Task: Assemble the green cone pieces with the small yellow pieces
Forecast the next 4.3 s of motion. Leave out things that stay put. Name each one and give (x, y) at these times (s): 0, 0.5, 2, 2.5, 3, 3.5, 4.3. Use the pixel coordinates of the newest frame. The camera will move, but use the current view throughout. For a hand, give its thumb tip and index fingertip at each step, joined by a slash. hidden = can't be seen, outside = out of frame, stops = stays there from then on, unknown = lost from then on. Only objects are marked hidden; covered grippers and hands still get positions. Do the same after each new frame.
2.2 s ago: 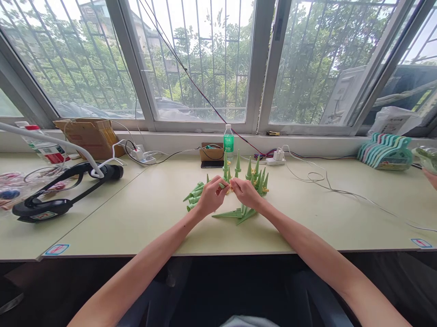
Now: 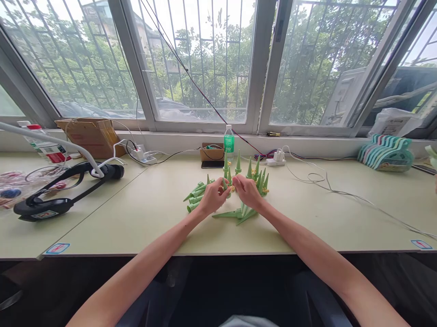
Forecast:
green cone piece: (222, 189) hidden (237, 188) stops
right hand: (234, 178)/(235, 188) (226, 188)/(228, 187) (244, 173)/(242, 175) (244, 173)/(242, 174) (244, 173)/(243, 173) (241, 174)/(239, 174) (239, 174)/(238, 176)

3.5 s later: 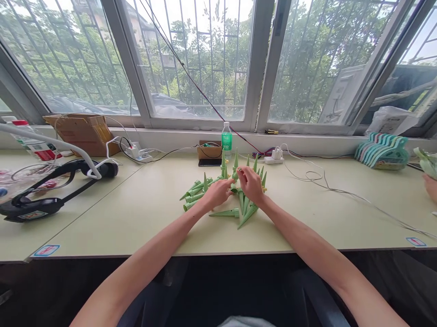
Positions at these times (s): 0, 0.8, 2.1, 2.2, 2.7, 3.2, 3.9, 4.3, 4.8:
green cone piece: (226, 213) (226, 213) (226, 213) (226, 213) (226, 213) (226, 213) (223, 208) (225, 199) (223, 194)
left hand: (232, 193)/(235, 185) (233, 191)/(233, 191) (226, 192)/(226, 194) (226, 192)/(226, 195) (238, 196)/(233, 199) (238, 216)/(235, 209) (238, 202)/(235, 200) (232, 187)/(230, 190) (231, 180)/(231, 183)
right hand: (238, 172)/(237, 173) (237, 172)/(236, 174) (233, 178)/(232, 182) (233, 177)/(233, 182) (237, 172)/(235, 172) (234, 178)/(234, 184) (238, 178)/(238, 183) (231, 178)/(229, 181) (230, 179)/(227, 175)

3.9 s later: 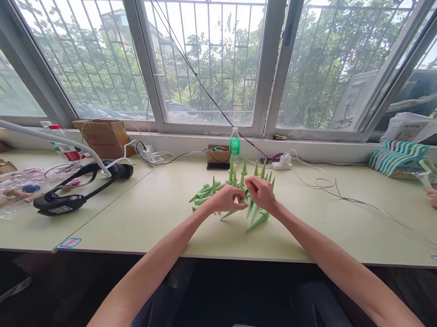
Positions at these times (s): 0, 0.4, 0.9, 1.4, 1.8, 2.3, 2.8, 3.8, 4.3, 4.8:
green cone piece: (231, 212) (232, 203) (231, 198) (232, 196) (231, 193) (232, 185) (231, 192) (229, 195) stops
left hand: (246, 206)/(242, 204) (240, 191)/(238, 194) (239, 184)/(239, 187) (238, 181)/(235, 188) (237, 180)/(234, 183) (233, 176)/(230, 180) (235, 179)/(231, 185) stops
right hand: (246, 182)/(246, 187) (239, 182)/(237, 185) (238, 183)/(235, 179) (237, 184)/(233, 180) (236, 186)/(232, 178) (239, 190)/(236, 190) (237, 195)/(233, 199) (234, 201)/(228, 201) (233, 201)/(228, 203) (234, 196)/(233, 202)

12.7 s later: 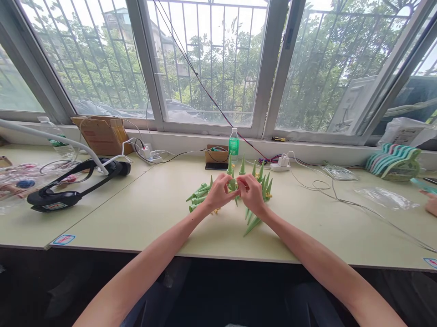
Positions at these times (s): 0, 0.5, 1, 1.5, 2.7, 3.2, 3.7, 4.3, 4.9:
green cone piece: (236, 195) (236, 195) (236, 195) (237, 194) (233, 193) (233, 192) (231, 192) (231, 193) (229, 188)
small yellow piece: hidden hidden hidden (237, 183) (236, 183) (202, 229) (202, 229) hidden hidden
left hand: (241, 192)/(234, 184) (240, 190)/(233, 186) (239, 189)/(234, 184) (239, 188)/(234, 184) (236, 182)/(233, 186) (236, 182)/(233, 186) (234, 178)/(230, 185) (235, 179)/(231, 186) (232, 177)/(228, 187)
right hand: (240, 181)/(236, 182) (239, 181)/(236, 182) (240, 181)/(236, 182) (239, 180)/(238, 182) (239, 181)/(237, 186) (237, 181)/(236, 182) (206, 231)/(205, 228) (215, 226)/(208, 232) (232, 192)/(223, 193)

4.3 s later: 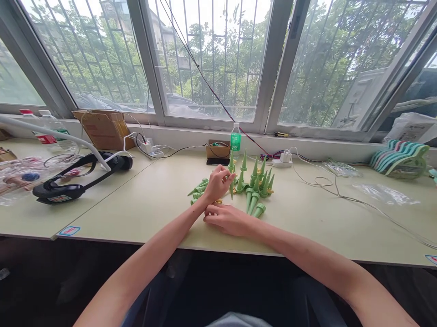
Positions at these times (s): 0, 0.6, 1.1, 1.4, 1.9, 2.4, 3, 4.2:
left hand: (236, 175)/(232, 181) (233, 172)/(228, 182) (233, 172)/(230, 182) (233, 172)/(230, 182) (233, 171)/(230, 180) (232, 172)/(231, 182) (235, 175)/(232, 182) (229, 166)/(228, 186)
right hand: (216, 220)/(209, 225) (232, 187)/(224, 188) (238, 178)/(233, 178) (239, 178)/(235, 178) (239, 178)/(235, 179) (238, 178)/(235, 181) (237, 179)/(235, 181) (239, 178)/(238, 176)

